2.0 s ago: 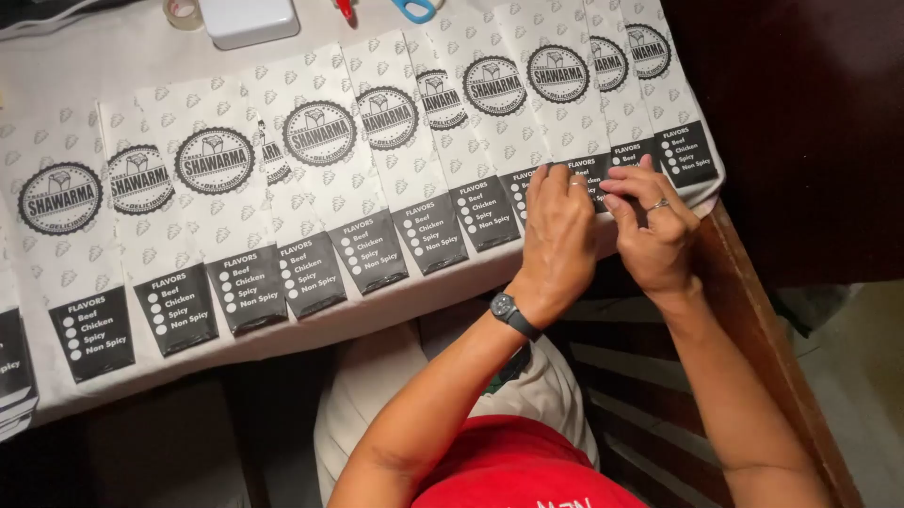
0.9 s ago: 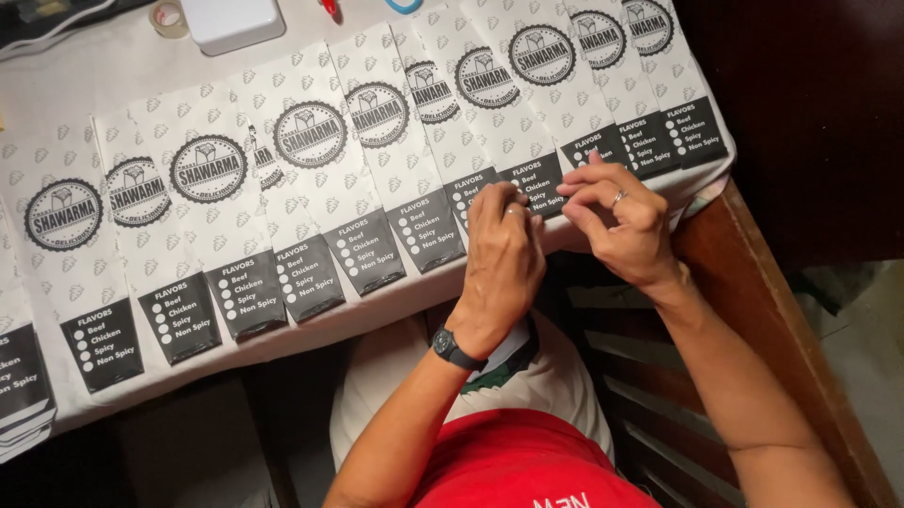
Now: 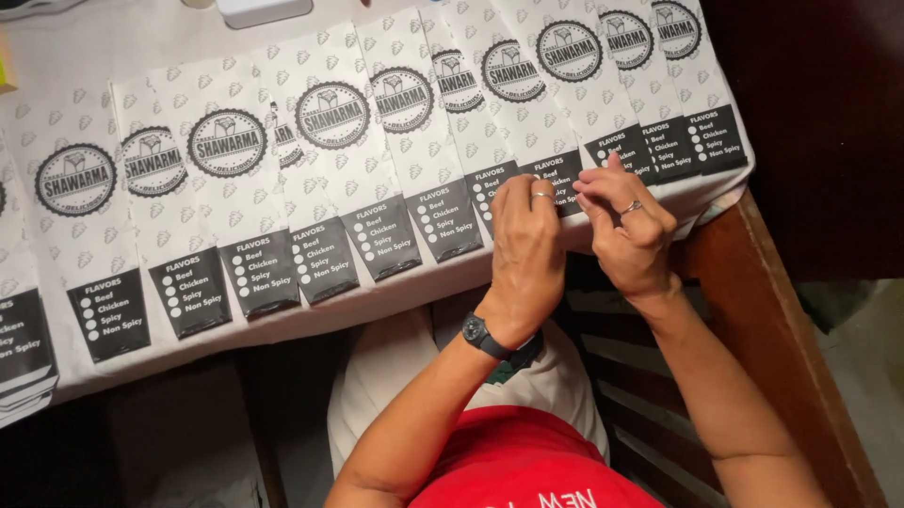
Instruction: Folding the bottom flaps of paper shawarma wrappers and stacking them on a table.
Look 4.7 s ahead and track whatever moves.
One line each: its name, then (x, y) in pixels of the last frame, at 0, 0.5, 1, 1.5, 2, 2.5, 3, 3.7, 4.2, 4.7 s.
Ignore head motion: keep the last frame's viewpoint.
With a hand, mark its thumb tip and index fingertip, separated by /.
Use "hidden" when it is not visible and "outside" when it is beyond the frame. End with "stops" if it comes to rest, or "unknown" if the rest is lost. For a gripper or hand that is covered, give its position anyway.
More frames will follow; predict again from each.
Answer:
left hand: (549, 210)/(548, 202) (505, 238)/(504, 215) (506, 237)/(495, 239) (498, 230)/(489, 225) (505, 217)/(491, 209) (454, 253)/(453, 232) (446, 255)/(438, 255) (432, 251)/(428, 243) (433, 245)/(442, 227) (381, 278)/(374, 263)
right hand: (578, 187)/(578, 187) (526, 232)/(523, 217) (529, 222)/(530, 220) (507, 212)/(529, 201) (526, 204)/(522, 205) (494, 223)/(487, 209) (475, 239)/(476, 238) (466, 222)/(468, 218) (467, 221)/(468, 230) (410, 262)/(398, 255)

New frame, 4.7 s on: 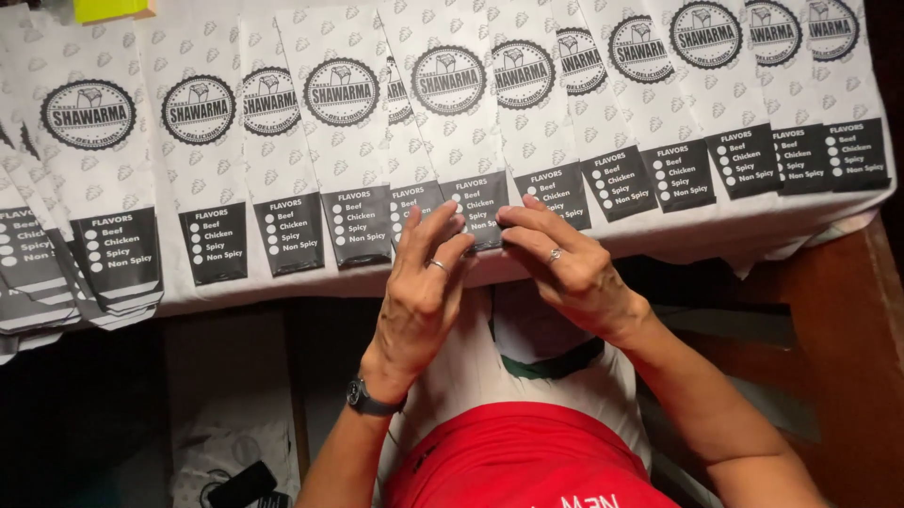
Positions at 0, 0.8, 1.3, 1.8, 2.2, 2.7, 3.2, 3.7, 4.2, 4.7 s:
shawarma paper wrapper: (345, 126) (345, 126) (345, 126) (345, 126) (345, 126) (345, 126) (345, 126) (345, 126) (345, 126) (371, 127)
shawarma paper wrapper: (403, 130) (403, 130) (403, 130) (403, 130) (412, 133) (416, 136) (414, 137) (421, 141) (434, 149) (434, 149)
left hand: (473, 254)/(470, 238) (473, 242)/(460, 243) (492, 228)/(464, 209) (445, 259)/(444, 242) (426, 264)/(418, 245) (423, 255)/(414, 258) (417, 246)/(401, 236) (420, 237)/(407, 222) (365, 267)/(366, 236) (399, 268)/(403, 259)
right hand: (507, 242)/(497, 233) (497, 225)/(505, 220) (502, 226)/(502, 217) (529, 204)/(522, 196) (464, 247)/(448, 242) (456, 241)/(458, 245) (436, 235)/(443, 219) (453, 238)/(446, 219) (501, 213)/(475, 198) (436, 250)/(421, 250)

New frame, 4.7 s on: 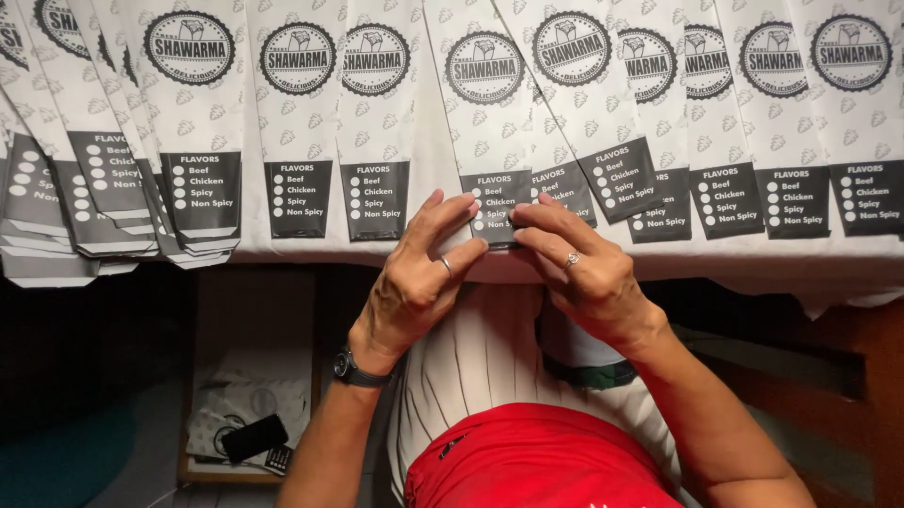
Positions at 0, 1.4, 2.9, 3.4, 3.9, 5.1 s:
shawarma paper wrapper: (297, 93) (297, 93) (297, 93) (297, 93) (297, 93) (343, 101)
shawarma paper wrapper: (376, 93) (376, 93) (389, 105) (390, 105) (390, 104) (431, 89)
left hand: (483, 253)/(488, 244) (480, 222)/(466, 218) (371, 237)/(365, 240) (388, 225)/(365, 233) (372, 226)/(344, 221) (341, 245)/(327, 224)
right hand: (524, 240)/(511, 237) (501, 229)/(514, 215) (412, 235)/(420, 241) (413, 230)/(422, 229) (411, 232)/(420, 224) (366, 240)/(358, 237)

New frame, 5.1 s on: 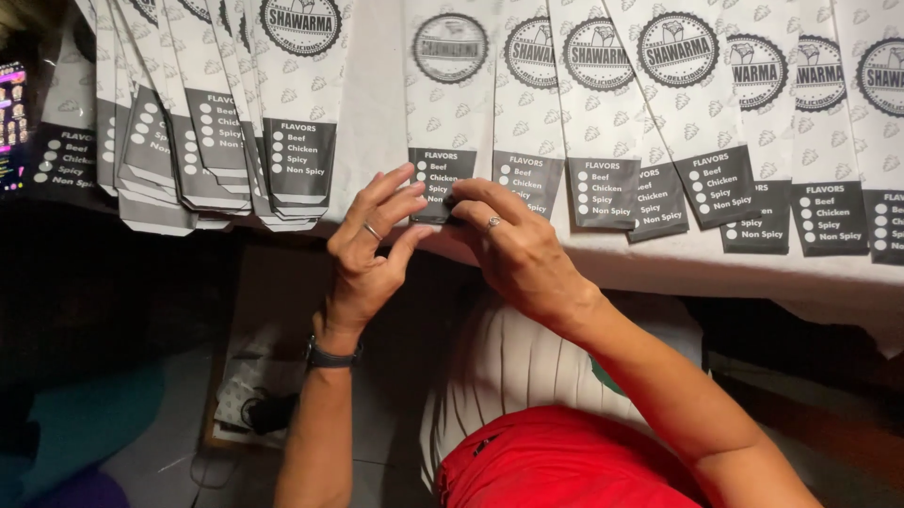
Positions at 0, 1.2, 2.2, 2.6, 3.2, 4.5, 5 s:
left hand: (436, 223)/(429, 200) (435, 207)/(400, 173) (482, 247)/(496, 239) (666, 378)/(660, 330) (665, 386)/(668, 323) (486, 180)/(489, 176) outside
right hand: (460, 221)/(454, 217) (455, 220)/(459, 202) (582, 307)/(571, 293) (655, 355)/(670, 335) (654, 373)/(669, 333) outside outside

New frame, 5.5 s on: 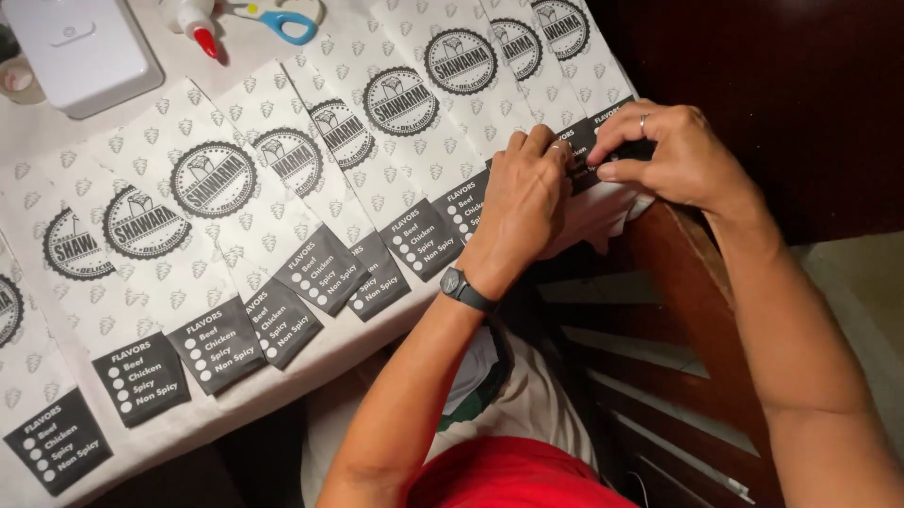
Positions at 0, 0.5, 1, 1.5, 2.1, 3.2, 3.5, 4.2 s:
left hand: (563, 186)/(562, 170) (567, 190)/(564, 173) (666, 181)/(619, 148) (661, 169)/(625, 137) outside (136, 232)/(41, 232) (232, 218)/(147, 193) (163, 254)/(57, 245)
right hand: (596, 176)/(594, 161) (606, 174)/(597, 160) (632, 154)/(636, 132) (657, 145)/(643, 128) (535, 92)/(550, 32) (371, 215)/(404, 126) (340, 222)/(329, 164) (314, 208)/(328, 191)

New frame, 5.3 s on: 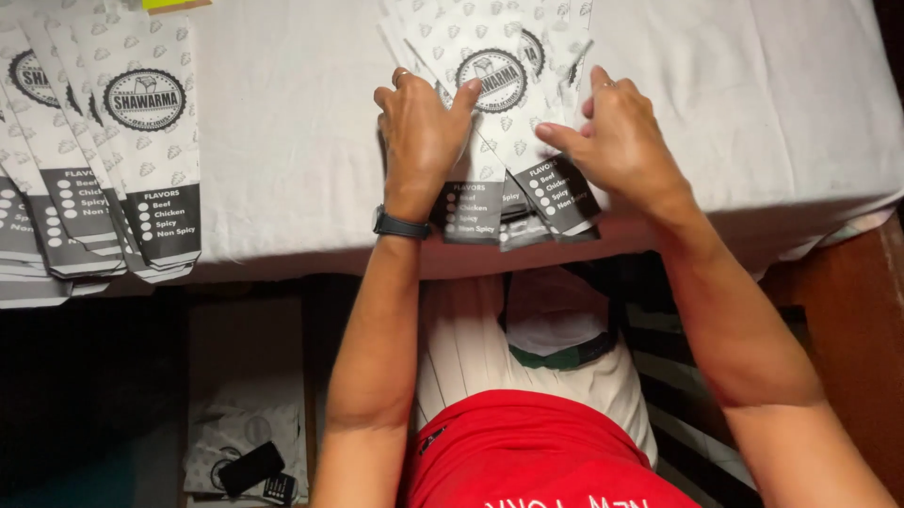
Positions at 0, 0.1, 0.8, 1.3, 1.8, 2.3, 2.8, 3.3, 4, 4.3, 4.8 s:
stack of shawarma wrappers: (501, 116) (506, 113) (503, 114) (491, 93) (491, 102) (521, 107) (514, 117) (563, 104) (579, 108) (592, 110) (583, 111)
shawarma paper wrapper: hidden hidden (479, 97) (448, 92) (460, 103) (412, 97) (296, 123) stops
left hand: (477, 82)/(426, 94) (485, 84)/(422, 87) (432, 112)/(413, 61) (410, 104)/(407, 93) (410, 99)/(417, 107) (362, 105)/(370, 105) (401, 135)/(331, 13) (477, 116)/(426, 12) (503, 109)/(442, 11) (515, 146)/(446, 34) (514, 152)/(453, 54)
right hand: (538, 129)/(581, 111) (527, 131)/(609, 58) (565, 111)/(598, 64) (508, 104)/(588, 8) (489, 109)/(521, 52) (519, 89)/(535, 40) (564, 152)/(524, 55) (678, 124)/(702, 34) (770, 123)/(800, 80) (677, 150)/(788, 77) (750, 124)/(778, 108)

